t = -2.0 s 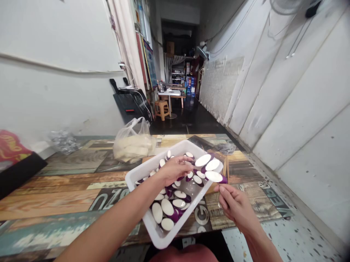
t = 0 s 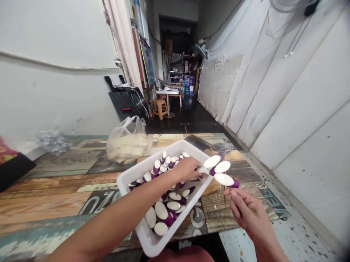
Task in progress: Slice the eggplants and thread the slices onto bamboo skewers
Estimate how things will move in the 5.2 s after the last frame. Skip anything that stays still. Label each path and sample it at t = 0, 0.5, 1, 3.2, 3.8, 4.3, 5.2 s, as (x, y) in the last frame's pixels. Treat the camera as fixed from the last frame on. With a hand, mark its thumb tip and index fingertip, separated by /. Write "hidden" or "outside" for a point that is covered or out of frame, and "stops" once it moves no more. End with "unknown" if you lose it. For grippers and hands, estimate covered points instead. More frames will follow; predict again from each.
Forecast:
bamboo skewer with eggplant slices: (221, 171) (204, 179) (204, 178) (199, 160) (165, 159) stops
small eggplant slice: (203, 170) (192, 150) (192, 150) (189, 146) (159, 152) stops
bamboo skewer: hidden hidden hidden hidden hidden (225, 171) (221, 190)
left hand: (201, 174)/(200, 173) (191, 152)/(192, 150) (189, 151)/(190, 150) (187, 147)/(188, 147) (178, 178)/(183, 176) (188, 191)/(190, 190) (183, 167)/(183, 165)
right hand: (230, 191)/(224, 192) (216, 197)/(212, 204) (214, 196)/(209, 201) (216, 179)/(211, 178) (193, 156)/(192, 153) (224, 182)/(227, 185) (229, 209)/(224, 195)

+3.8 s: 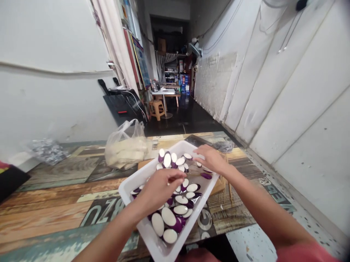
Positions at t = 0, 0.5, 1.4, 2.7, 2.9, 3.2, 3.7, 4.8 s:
bamboo skewer: hidden (229, 170) (228, 190) (205, 201) (203, 199) (201, 195) (201, 196) (207, 192)
eggplant slice: hidden hidden (182, 168) (183, 174) (182, 171) (182, 170) (183, 172) (206, 189)
left hand: (184, 181)/(188, 179) (193, 193)/(196, 191) (187, 168)/(187, 167) (187, 174)/(188, 169) (184, 172)/(184, 171) (183, 171)/(183, 171) (183, 171)/(184, 170) (206, 188)/(206, 193)
right hand: (196, 157)/(195, 154) (228, 180)/(232, 184) (237, 208)/(231, 194) (228, 230)/(216, 214) (225, 229)/(213, 214) (222, 229)/(211, 211) (221, 226)/(211, 209) (212, 200)/(206, 196)

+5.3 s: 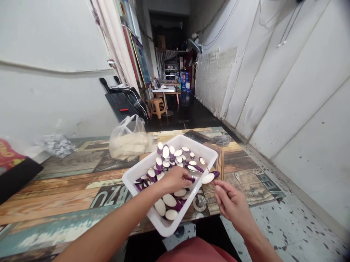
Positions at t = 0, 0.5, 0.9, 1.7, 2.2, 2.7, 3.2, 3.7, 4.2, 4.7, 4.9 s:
eggplant slice: (204, 187) (207, 200) (207, 199) (207, 199) (207, 199) (208, 200) (208, 201) (206, 198) stops
eggplant slice: (190, 180) (183, 164) (183, 163) (183, 164) (183, 162) (183, 165) (186, 157) stops
left hand: (192, 185)/(192, 185) (184, 162)/(185, 161) (183, 162)/(184, 162) (184, 162)/(182, 162) (183, 161)/(182, 161) (183, 160)/(183, 161) (183, 161)/(181, 157) (184, 159)/(186, 160) (183, 159)/(183, 159) stops

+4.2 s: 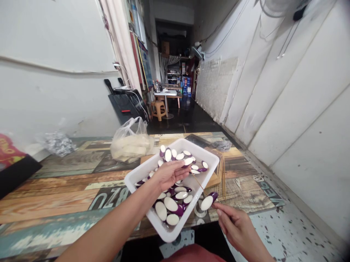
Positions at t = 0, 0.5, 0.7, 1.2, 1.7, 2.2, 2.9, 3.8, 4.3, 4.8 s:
bamboo skewer: (201, 187) (201, 187) (201, 187) (201, 187) (201, 187) (200, 186) (201, 185) (211, 179) (204, 187) (202, 186)
eggplant slice: (208, 202) (208, 202) (208, 202) (207, 203) (207, 201) (206, 200) (205, 195) (211, 184) (207, 196) (206, 197)
eggplant slice: (189, 162) (189, 162) (189, 161) (190, 162) (191, 162) (192, 163) (194, 165) (211, 172) (206, 183) (204, 183)
eggplant slice: hidden hidden hidden hidden hidden hidden hidden (189, 193) (190, 169) (190, 162)
left hand: (185, 163)/(185, 163) (186, 164)/(186, 163) (186, 163)/(184, 164) (186, 164)/(187, 164) (188, 164)/(189, 164) (188, 165)/(190, 164) (191, 167)/(194, 168) (187, 196)/(189, 197) (186, 164)/(185, 163) (186, 163)/(184, 162)
right hand: (217, 210)/(209, 204) (217, 209)/(208, 205) (217, 210)/(208, 204) (216, 210)/(208, 205) (216, 208)/(207, 203) (213, 206)/(205, 203) (212, 203)/(204, 198) (218, 192)/(212, 186) (216, 203)/(208, 199) (214, 204)/(207, 200)

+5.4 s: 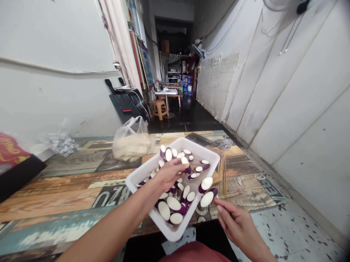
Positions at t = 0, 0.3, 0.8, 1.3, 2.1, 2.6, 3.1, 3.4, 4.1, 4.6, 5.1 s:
bamboo skewer: (202, 186) (202, 186) (202, 186) (202, 186) (203, 186) (202, 178) (212, 174) (214, 175) (209, 180) (210, 180) (209, 185)
eggplant slice: (208, 198) (207, 199) (208, 198) (208, 198) (207, 199) (204, 185) (213, 181) (215, 182) (211, 187) (212, 187) (212, 193)
eggplant slice: (206, 184) (205, 185) (206, 184) (206, 184) (206, 185) (204, 173) (214, 170) (216, 171) (211, 174) (212, 175) (212, 179)
eggplant slice: (185, 163) (188, 162) (187, 160) (187, 160) (191, 163) (198, 167) (206, 164) (207, 165) (202, 170) (203, 170) (203, 175)
left hand: (189, 165)/(188, 161) (187, 162)/(187, 162) (186, 161)/(188, 161) (186, 161)/(186, 160) (190, 163)/(192, 163) (198, 167)/(201, 167) (191, 204)/(194, 207) (194, 178)/(194, 177) (197, 185)/(194, 196) (176, 212)/(183, 216) (187, 169)/(188, 162)
right hand: (217, 207)/(209, 201) (216, 206)/(208, 202) (217, 205)/(208, 202) (217, 206)/(208, 201) (215, 206)/(207, 202) (211, 195)/(204, 190) (221, 192)/(215, 184) (223, 193)/(217, 186) (218, 195)/(211, 190) (219, 196)/(212, 190) (220, 201)/(213, 195)

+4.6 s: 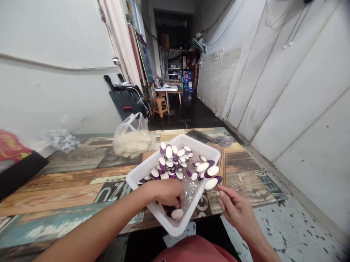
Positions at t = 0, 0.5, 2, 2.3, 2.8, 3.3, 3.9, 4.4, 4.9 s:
bamboo skewer: (210, 176) (210, 181) (204, 185) (202, 185) (202, 186) (202, 186) (201, 185) (199, 178) (200, 180)
eggplant slice: (212, 183) (213, 189) (209, 194) (207, 195) (207, 196) (207, 196) (205, 194) (203, 186) (203, 188)
eggplant slice: (213, 171) (213, 176) (207, 181) (206, 182) (205, 182) (205, 182) (203, 181) (202, 173) (202, 175)
eggplant slice: (204, 167) (203, 172) (198, 177) (196, 178) (196, 179) (195, 179) (194, 178) (193, 171) (194, 172)
eggplant slice: hidden (184, 164) (182, 158) (184, 156) (186, 156) (187, 159) (187, 160) (191, 159) (192, 160)
left hand: (177, 208)/(183, 211) (188, 165)/(188, 159) (185, 160)/(186, 154) (184, 159)/(186, 158) (184, 160)/(187, 160) (186, 161)/(188, 163) (188, 162)/(189, 165) (190, 160)/(192, 165) (192, 158)/(195, 161)
right hand: (220, 192)/(213, 187) (221, 197)/(214, 191) (218, 201)/(210, 198) (216, 203)/(208, 198) (216, 202)/(207, 198) (215, 203)/(207, 200) (214, 200)/(205, 198) (212, 193)/(204, 190) (211, 195)/(204, 193)

